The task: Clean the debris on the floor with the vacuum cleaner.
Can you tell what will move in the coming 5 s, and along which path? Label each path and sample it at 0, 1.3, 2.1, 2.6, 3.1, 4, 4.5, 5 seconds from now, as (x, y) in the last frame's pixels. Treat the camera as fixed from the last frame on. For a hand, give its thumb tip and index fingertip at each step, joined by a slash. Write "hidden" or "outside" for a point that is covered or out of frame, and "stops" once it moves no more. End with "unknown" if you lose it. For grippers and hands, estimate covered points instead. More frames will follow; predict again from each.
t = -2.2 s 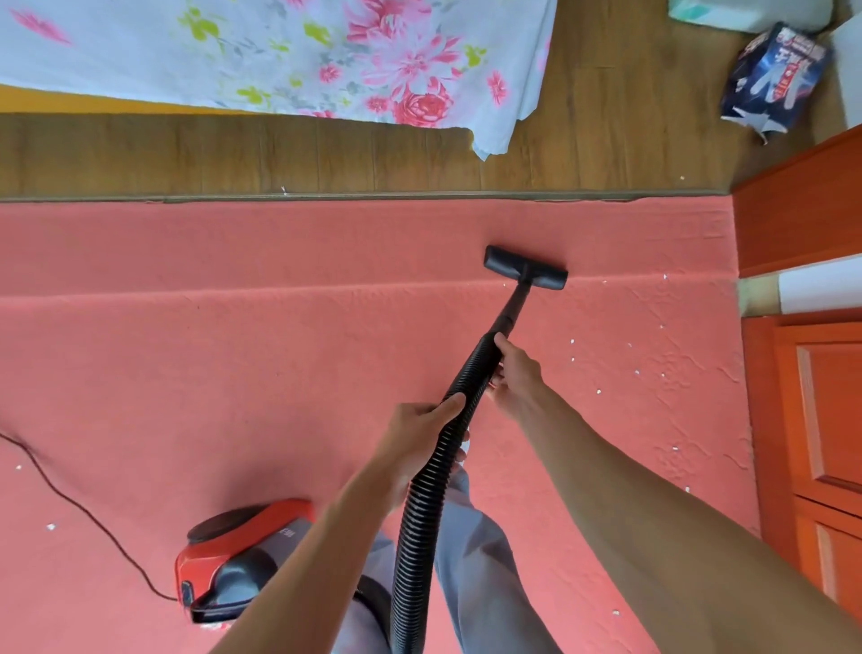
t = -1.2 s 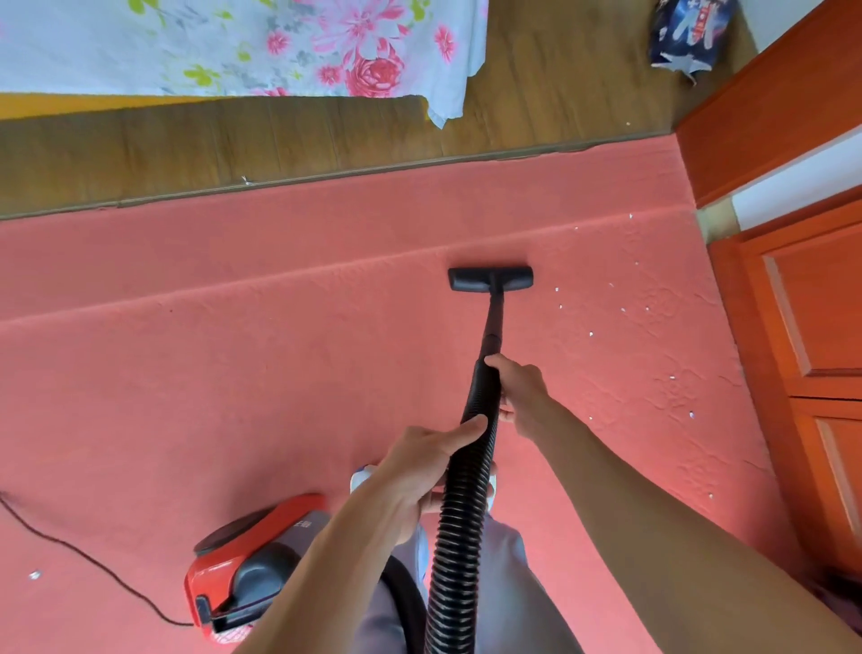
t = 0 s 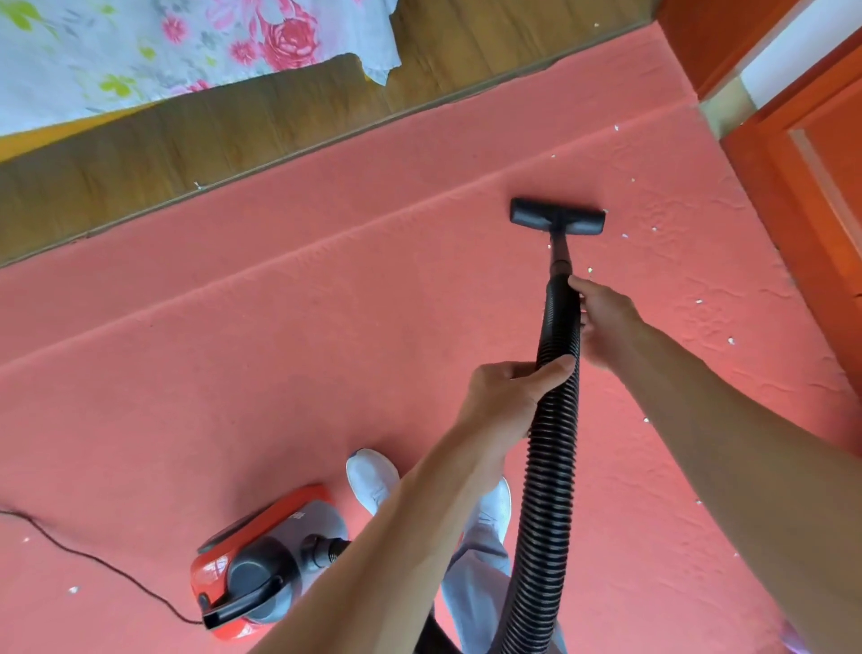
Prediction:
black vacuum hose with wand and floor nozzle: (560, 326) (588, 406) (649, 460) (607, 581) (621, 504) (686, 560) outside outside
left hand: (575, 358)/(572, 382) (605, 463)/(587, 472) (651, 517)/(635, 528) (562, 634)/outside (611, 566)/(598, 583) (695, 628)/(656, 620) outside outside
right hand: (561, 279)/(558, 291) (599, 343)/(572, 362) (656, 391)/(641, 397) (623, 514)/(597, 522) (652, 443)/(626, 450) (719, 526)/(671, 512) (743, 599)/(697, 575) (849, 611)/(782, 578)

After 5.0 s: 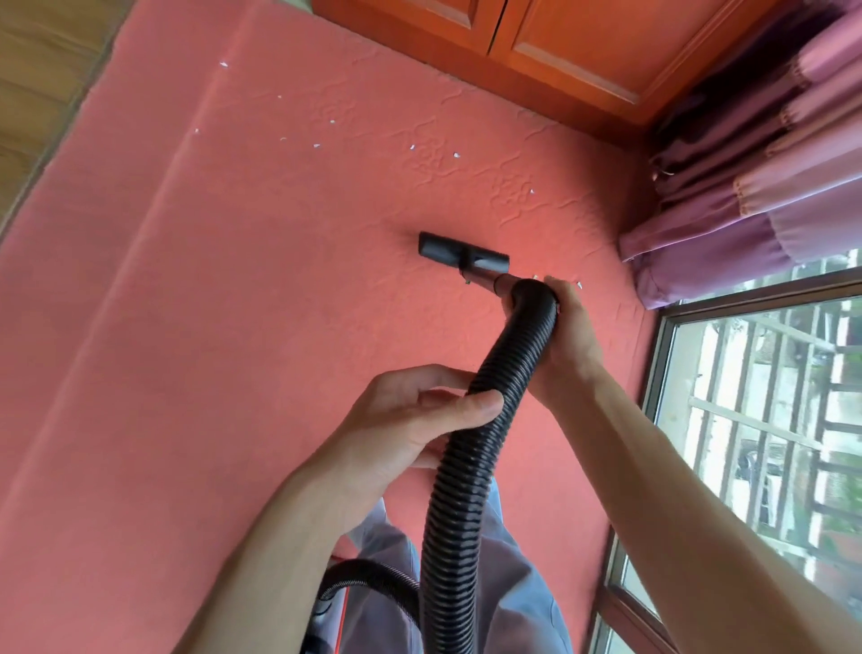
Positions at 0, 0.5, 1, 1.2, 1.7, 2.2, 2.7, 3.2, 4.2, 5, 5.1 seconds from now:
black vacuum hose with wand and floor nozzle: (523, 337) (523, 355) (567, 351) (569, 328) (614, 337) (594, 348) (610, 393) (646, 378) (648, 363) (663, 350) (658, 351)
left hand: (495, 404)/(495, 402) (513, 391)/(510, 400) (559, 383)/(544, 371) (573, 348)/(561, 346) (610, 362)/(598, 358) (589, 367)/(579, 366) (606, 406)/(598, 395) (635, 377)/(632, 362) (676, 375)/(622, 362) (704, 361)/(679, 346) (701, 361)/(674, 343)
right hand: (536, 276)/(509, 292) (548, 312)/(529, 331) (587, 322)/(575, 326) (590, 300)/(569, 308) (621, 312)/(597, 318) (610, 322)/(598, 326) (642, 388)/(624, 385) (670, 394)/(651, 379) (658, 371)/(636, 367) (674, 361)/(654, 353) (671, 361)/(648, 353)

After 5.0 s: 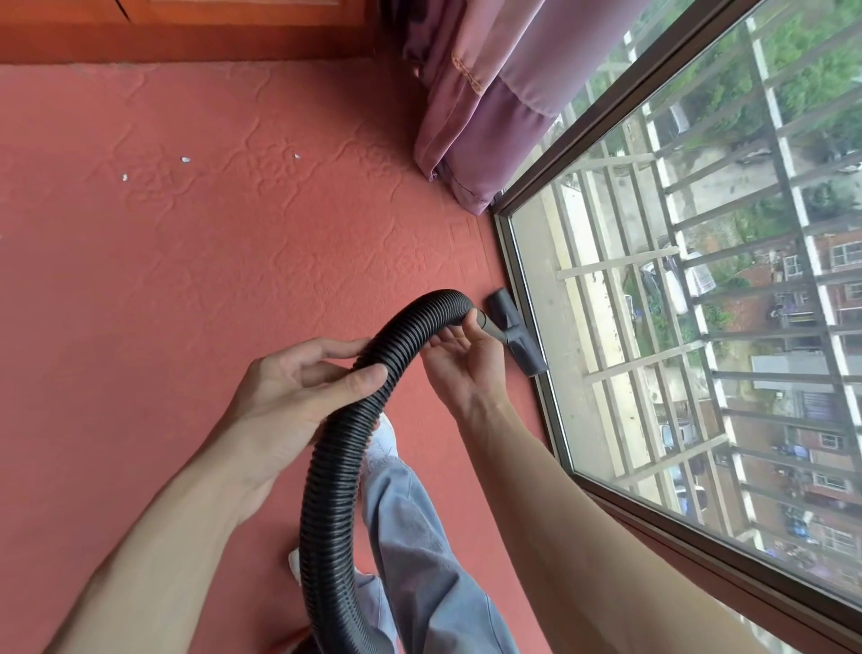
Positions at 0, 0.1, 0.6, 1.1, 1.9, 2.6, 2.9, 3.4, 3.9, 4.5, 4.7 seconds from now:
black vacuum hose with wand and floor nozzle: (412, 328) (407, 332) (393, 374) (345, 349) (348, 259) (211, 357) (207, 396) (199, 329) (258, 182) (204, 158) (103, 112)
left hand: (391, 375)/(387, 347) (385, 379)/(380, 347) (333, 443)/(346, 400) (311, 429)/(305, 411) (333, 301)/(328, 298) (100, 472)/(119, 462) (129, 463)/(154, 480) (119, 417)/(144, 406) (253, 212)/(249, 206) (182, 138)/(203, 181) outside/(79, 141)
right hand: (459, 308)/(440, 307) (453, 312)/(436, 310) (446, 346)/(414, 346) (388, 298)/(374, 315) (365, 205)/(346, 213) (247, 279)/(252, 290) (237, 326)/(251, 338) (204, 236)/(213, 261) (250, 134)/(254, 151) (184, 117)/(201, 144) (78, 84)/(119, 136)

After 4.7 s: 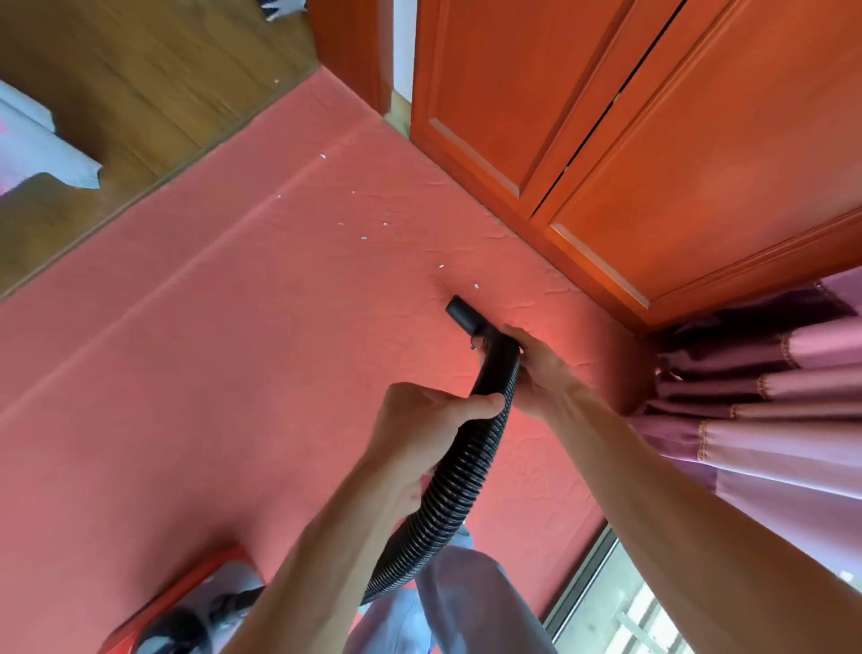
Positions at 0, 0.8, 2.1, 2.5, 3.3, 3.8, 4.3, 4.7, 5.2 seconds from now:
black vacuum hose with wand and floor nozzle: (497, 375) (521, 345) (457, 321) (428, 300) (330, 291) (313, 216) (308, 203) (302, 209) (264, 225)
left hand: (511, 406)/(489, 426) (540, 375)/(531, 406) (448, 336)/(456, 354) (404, 315)/(408, 329) (309, 315)/(316, 318) (276, 216)/(302, 239) (281, 228)/(288, 226) (286, 212)/(290, 223) (252, 230)/(265, 243)
right hand: (495, 327)/(481, 338) (508, 302)/(514, 310) (443, 284)/(456, 296) (426, 267)/(428, 278) (327, 260)/(339, 271) (304, 191)/(323, 214) (302, 172)/(319, 194) (295, 180)/(309, 203) (251, 207)/(269, 221)

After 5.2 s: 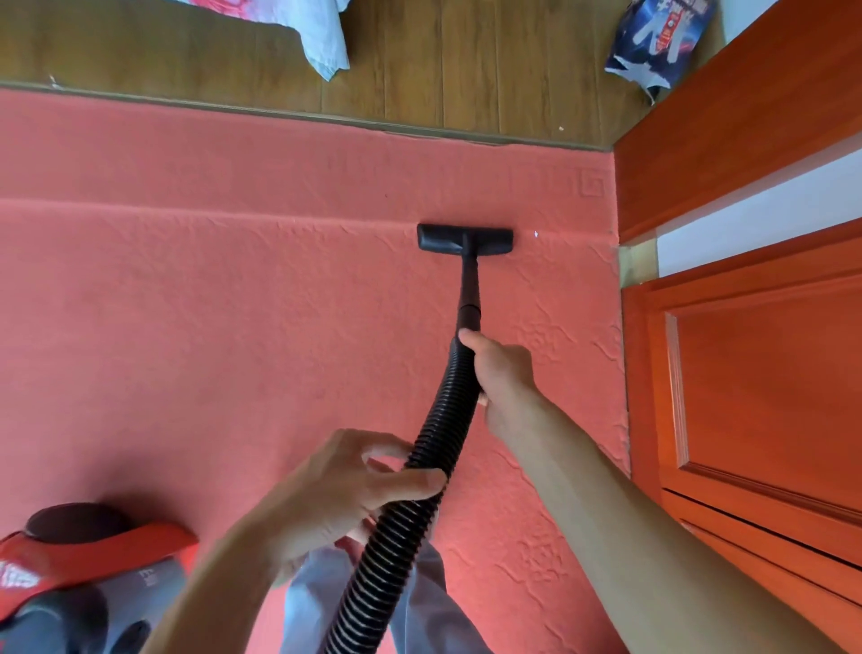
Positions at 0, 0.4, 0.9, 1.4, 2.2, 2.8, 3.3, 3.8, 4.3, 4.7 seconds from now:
black vacuum hose with wand and floor nozzle: (454, 402) (431, 416) (442, 381) (496, 362) (525, 489) (565, 593) (562, 652) outside outside outside
left hand: (448, 483)/(441, 481) (369, 517)/(391, 500) (392, 443)/(413, 423) (481, 394)/(486, 385) (512, 550)/(511, 547) (565, 653)/(563, 639) outside outside outside outside
right hand: (454, 330)/(455, 349) (447, 346)/(440, 360) (465, 312)/(456, 326) (518, 311)/(503, 322) (533, 427)/(519, 433) (589, 524)/(564, 519) (576, 586)/(561, 581) outside (565, 629)/(550, 632) outside/(542, 646)

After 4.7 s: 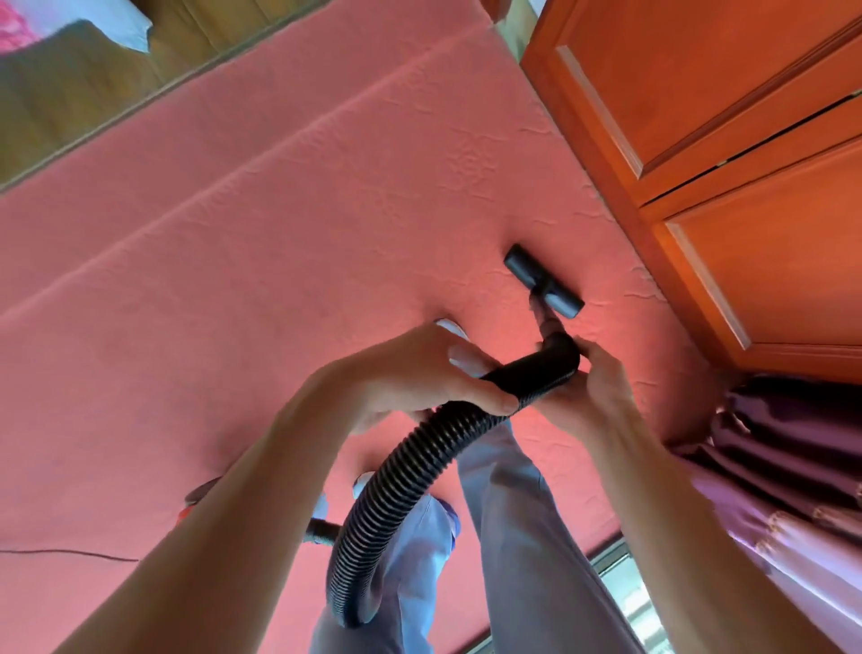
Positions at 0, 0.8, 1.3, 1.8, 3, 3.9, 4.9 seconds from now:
black vacuum hose with wand and floor nozzle: (535, 373) (278, 182) outside outside hidden hidden outside
left hand: (510, 405)/(522, 387) (196, 242)/(238, 301) unknown
right hand: (559, 335)/(533, 328) (316, 107)/(322, 117) outside outside unknown

